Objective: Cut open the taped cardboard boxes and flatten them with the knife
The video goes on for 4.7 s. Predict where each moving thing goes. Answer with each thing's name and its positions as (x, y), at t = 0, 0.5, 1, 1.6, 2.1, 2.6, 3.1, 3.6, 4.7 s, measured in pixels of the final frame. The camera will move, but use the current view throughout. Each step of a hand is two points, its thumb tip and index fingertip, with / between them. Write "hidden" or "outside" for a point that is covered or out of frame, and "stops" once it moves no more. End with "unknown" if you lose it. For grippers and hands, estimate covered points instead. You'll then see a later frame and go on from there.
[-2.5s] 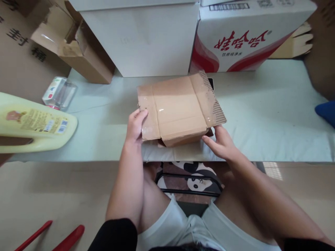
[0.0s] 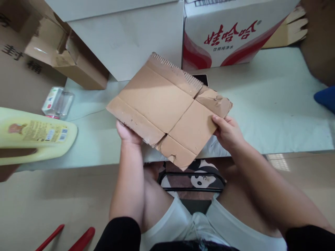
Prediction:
brown cardboard box with torn flaps: (169, 110) (172, 102) hidden hidden hidden hidden hidden hidden hidden
small taped cardboard box: (71, 56) (71, 56) (71, 56) (71, 56) (71, 56) (72, 56) (77, 81) (163, 115) (176, 117)
left hand: (118, 105)/(135, 103) (130, 106)/(133, 106) (136, 108)/(141, 109) (128, 107)/(133, 112) (100, 121)/(99, 135) (87, 122)/(85, 134) (67, 135)/(71, 140) (94, 110)/(115, 103) (142, 106)/(147, 100)
right hand: (210, 115)/(213, 122) (204, 131)/(204, 134) unknown

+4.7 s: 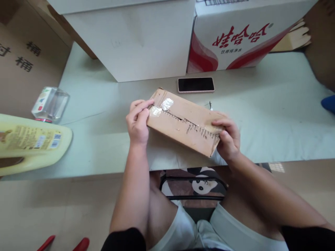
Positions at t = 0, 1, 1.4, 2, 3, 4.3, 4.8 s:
small taped cardboard box: (183, 122) (188, 99) (174, 119) (168, 123) (175, 118) (174, 119) (177, 120)
white utility knife: (210, 106) (210, 106) (210, 106) (210, 106) (241, 171) (220, 155) (259, 177)
left hand: (147, 110)/(153, 104) (164, 116)/(174, 131) (130, 110)/(134, 99) (142, 109)/(137, 102) (146, 112)/(142, 102) stops
right hand: (221, 132)/(211, 123) (214, 131)/(214, 114) (203, 145)/(197, 136) (209, 128)/(208, 120) (230, 185)/(226, 174) (206, 151)/(203, 155) (227, 166)/(223, 156)

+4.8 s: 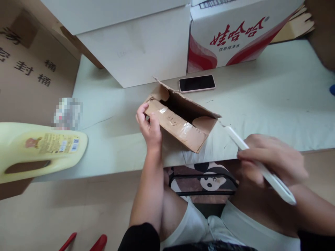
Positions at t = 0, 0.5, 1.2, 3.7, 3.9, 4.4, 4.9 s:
small taped cardboard box: (181, 119) (163, 124) (184, 127) (178, 117) (172, 109) (244, 76) outside
white utility knife: (259, 164) (220, 117) (217, 122) stops
left hand: (152, 113)/(147, 105) (129, 110)/(136, 106) (160, 116)/(158, 111) (143, 113)/(154, 112) (136, 113)/(148, 108) (127, 113)/(139, 110) (134, 111)/(144, 108)
right hand: (230, 157)/(226, 148) (211, 129)/(216, 114) (212, 127)/(213, 127) (227, 113)/(224, 109) (229, 112)/(233, 101) (270, 128)/(272, 134) (331, 52)/outside

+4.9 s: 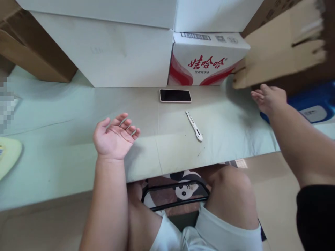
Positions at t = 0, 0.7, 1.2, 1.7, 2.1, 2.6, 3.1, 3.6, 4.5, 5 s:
small taped cardboard box: (39, 52) (39, 52) (39, 52) (52, 90) (162, 137) (178, 134) (180, 133) (180, 134) (167, 101) (170, 124)
left hand: (107, 117)/(121, 114) (72, 129)/(80, 127) (50, 132)/(53, 137) outside/(9, 167) (66, 131)/(107, 128) (104, 126)/(153, 126) (151, 122)/(147, 119) (153, 125)/(154, 119) (146, 124)/(157, 127) (158, 146)/(155, 154)
right hand: (259, 90)/(262, 89) (172, 97)/(170, 95) (20, 71)/(12, 69) (72, 111)/(74, 113) (189, 141)/(192, 137) (205, 137)/(208, 122) (218, 139)/(207, 131) (221, 134)/(208, 124) (200, 146)/(194, 126) (206, 148)/(194, 138)

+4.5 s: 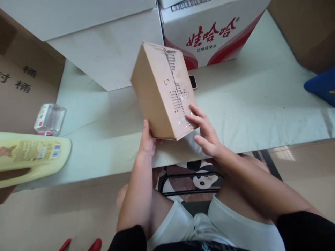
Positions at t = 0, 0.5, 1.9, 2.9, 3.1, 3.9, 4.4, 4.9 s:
small taped cardboard box: (163, 92) (166, 116) (158, 127) (156, 126) (156, 126) (163, 118) stops
white utility knife: (191, 104) (191, 104) (196, 118) (198, 113) (200, 112) (206, 131) (215, 157) (208, 161)
left hand: (145, 118)/(159, 120) (160, 138)/(158, 146) (136, 127)/(139, 120) (166, 144)/(177, 142) (165, 144)/(178, 140) (178, 142)/(185, 139) stops
right hand: (194, 138)/(186, 116) (202, 139)/(189, 129) (200, 129)/(197, 126) (200, 126)/(194, 117) (200, 125)/(196, 116) unknown

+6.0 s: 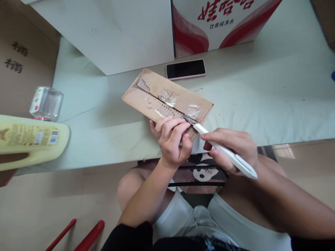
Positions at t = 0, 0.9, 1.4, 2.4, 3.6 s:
small taped cardboard box: (167, 103) (169, 102) (171, 103) (170, 102) (150, 86)
white utility knife: (222, 149) (221, 147) (219, 150) hidden (213, 102)
left hand: (185, 135)/(191, 126) (187, 133)/(191, 127) (187, 133)/(192, 127) (187, 134)/(192, 128) (123, 115)/(120, 116)
right hand: (206, 150)/(198, 143) (206, 141)/(196, 137) (206, 141)/(195, 137) unknown

